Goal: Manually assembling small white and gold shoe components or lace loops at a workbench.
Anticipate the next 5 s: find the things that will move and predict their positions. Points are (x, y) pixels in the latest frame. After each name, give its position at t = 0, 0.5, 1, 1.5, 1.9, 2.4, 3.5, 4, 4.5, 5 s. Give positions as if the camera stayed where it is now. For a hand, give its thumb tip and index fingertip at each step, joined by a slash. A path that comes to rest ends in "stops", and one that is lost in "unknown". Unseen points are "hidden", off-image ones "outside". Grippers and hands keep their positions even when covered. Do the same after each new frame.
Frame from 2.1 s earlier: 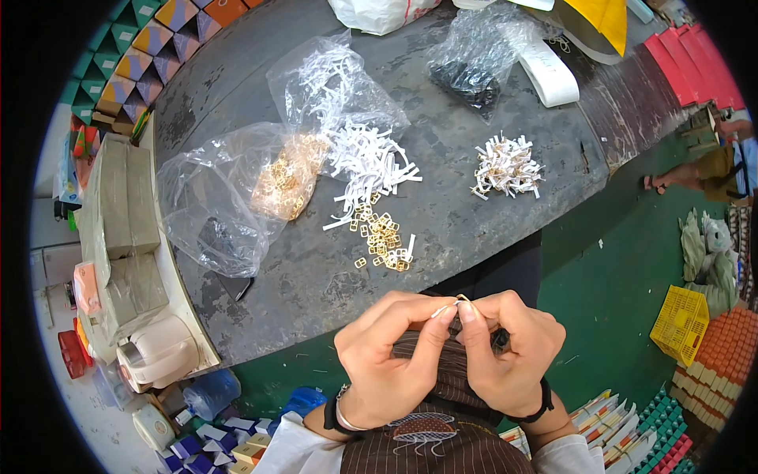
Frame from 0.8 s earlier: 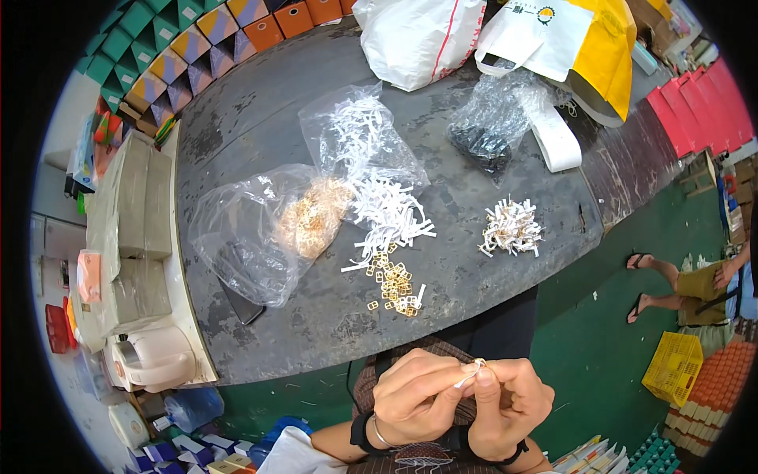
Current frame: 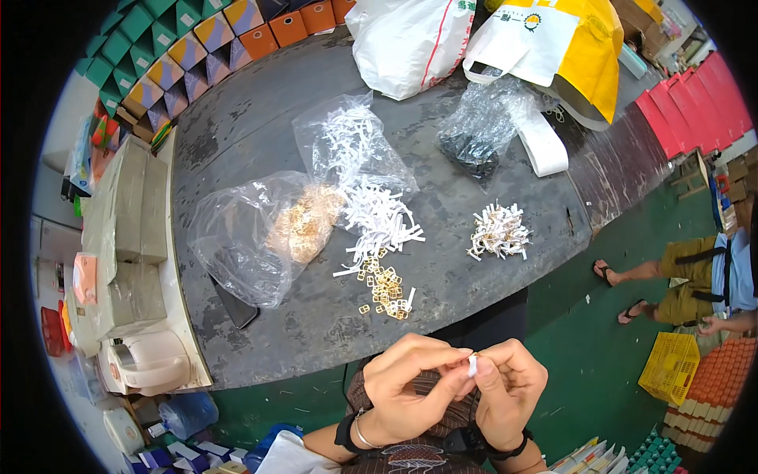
short white strap: (473, 365) (451, 338) (453, 338) (445, 348) (457, 360) (458, 360) (477, 370) (493, 380) stops
small gold buckle: (475, 354) (465, 356) (469, 350) (466, 354) (469, 357) (472, 358) (480, 368) (492, 363) stops
left hand: (466, 363)/(459, 351) (450, 350)/(451, 347) (456, 353)/(460, 347) (454, 350)/(454, 351) (457, 358)/(450, 367) (446, 360)/(440, 367) (451, 378)/(471, 368) (483, 381)/(476, 365) (479, 368)/(493, 354) (478, 369)/(492, 355)
right hand: (481, 358)/(471, 366) (462, 360)/(459, 361) (468, 355)/(468, 358) (469, 356)/(470, 366) (471, 361)/(478, 370) (472, 362)/(483, 372) (480, 370)/(485, 380) (501, 366)/(495, 373) (506, 354)/(495, 368) (500, 360)/(490, 367)

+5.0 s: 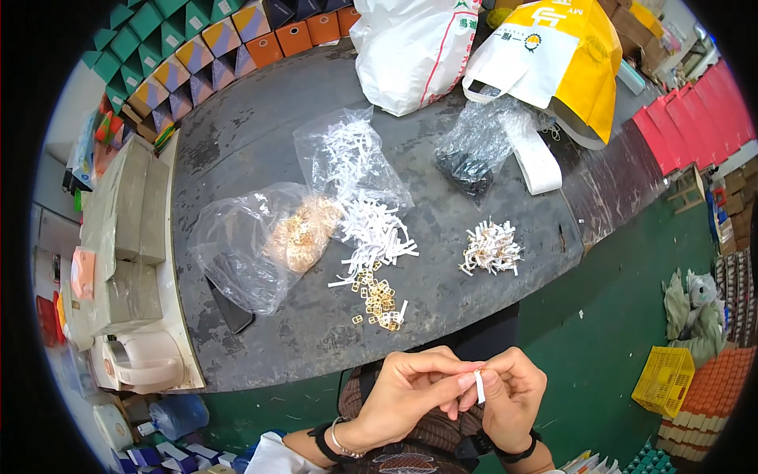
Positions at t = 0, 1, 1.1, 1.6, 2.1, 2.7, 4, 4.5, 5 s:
short white strap: (480, 386) (477, 386) (477, 386) (477, 375) (476, 369) (479, 365) (483, 363) (463, 373) (461, 333)
small gold buckle: (478, 371) (476, 371) (476, 371) (481, 368) (481, 364) (468, 364) (475, 375) (459, 374) hidden
left hand: (465, 379)/(478, 366) (464, 381)/(476, 367) (464, 379)/(476, 369) (469, 376)/(477, 362) (463, 360)/(467, 352) (459, 370)/(458, 363) (468, 378)/(464, 372) (455, 377)/(450, 376) (460, 336)/(454, 336)
right hand: (486, 371)/(476, 378) (478, 369)/(474, 375) (475, 369)/(473, 376) (483, 368)/(476, 374) (460, 386)/(470, 366) (474, 368)/(475, 357) (479, 370)/(502, 343) (473, 369)/(469, 363) (467, 329)/(466, 327)

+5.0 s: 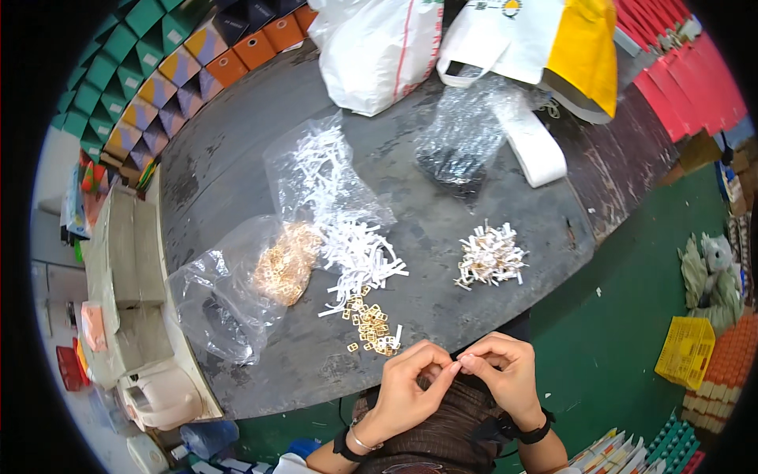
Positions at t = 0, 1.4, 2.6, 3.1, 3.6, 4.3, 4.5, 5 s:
short white strap: hidden (359, 297) (430, 396) (432, 412) (427, 420) (438, 423) (441, 426) (435, 416)
small gold buckle: hidden (396, 332) (447, 406) (453, 419) (445, 422) stops
left hand: (456, 366)/(450, 366) (372, 296)/(369, 293) (426, 406)/(433, 391) (431, 415)/(436, 405) (433, 421)/(438, 412) (430, 419)/(437, 411) (437, 426)/(440, 413) (433, 421)/(433, 408)
right hand: (464, 357)/(463, 354) (401, 338)/(402, 333) (455, 406)/(442, 391) (464, 421)/(458, 411) (459, 421)/(452, 414) (455, 421)/(449, 416) (454, 422)/(450, 415) (446, 421)/(442, 414)

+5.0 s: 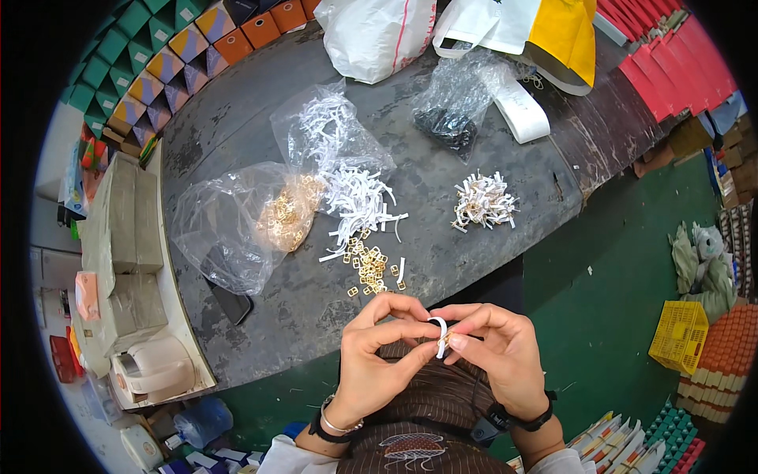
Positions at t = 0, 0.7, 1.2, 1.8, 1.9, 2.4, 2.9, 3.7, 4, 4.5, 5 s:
short white strap: (442, 335) (448, 325) (439, 330) (454, 339) (455, 336) (454, 326) (457, 327) (457, 324) (453, 326) (457, 345) (456, 346)
small gold buckle: (448, 339) (453, 326) (458, 319) (448, 324) (450, 323) (443, 325) (445, 330) (446, 325) (443, 325) (448, 340) (453, 339)
left hand: (440, 345)/(440, 325) (440, 344)/(446, 323) (421, 331)/(447, 320) (440, 333)/(447, 323) (438, 331)/(445, 323) (434, 331)/(440, 320) (439, 337)/(443, 322) (439, 333)/(445, 318) (435, 333)/(442, 321) (442, 344)/(451, 329) (447, 345)/(456, 330)
right hand: (455, 338)/(449, 331) (459, 330)/(459, 321) (462, 326)/(465, 314) (456, 329)/(455, 317) (456, 330)/(455, 317) (457, 337)/(453, 307) (460, 332)/(453, 314) (459, 327)/(456, 313) (456, 331)/(451, 315) (463, 336)/(455, 322) (467, 333)/(461, 320)

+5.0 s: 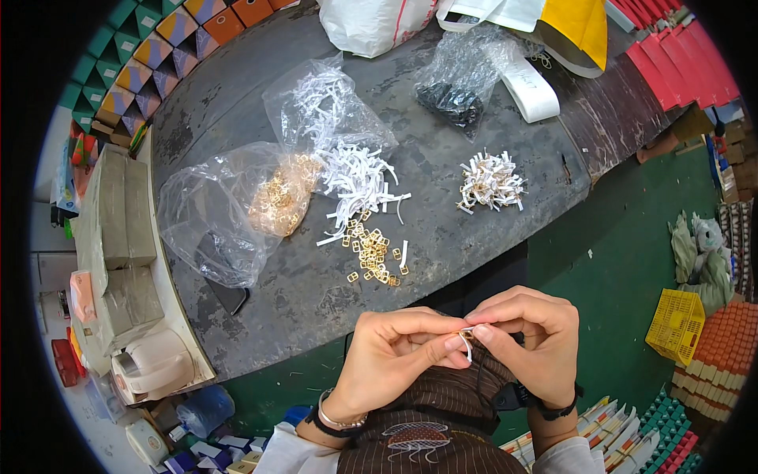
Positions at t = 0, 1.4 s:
short white strap: (467, 341) (453, 326)

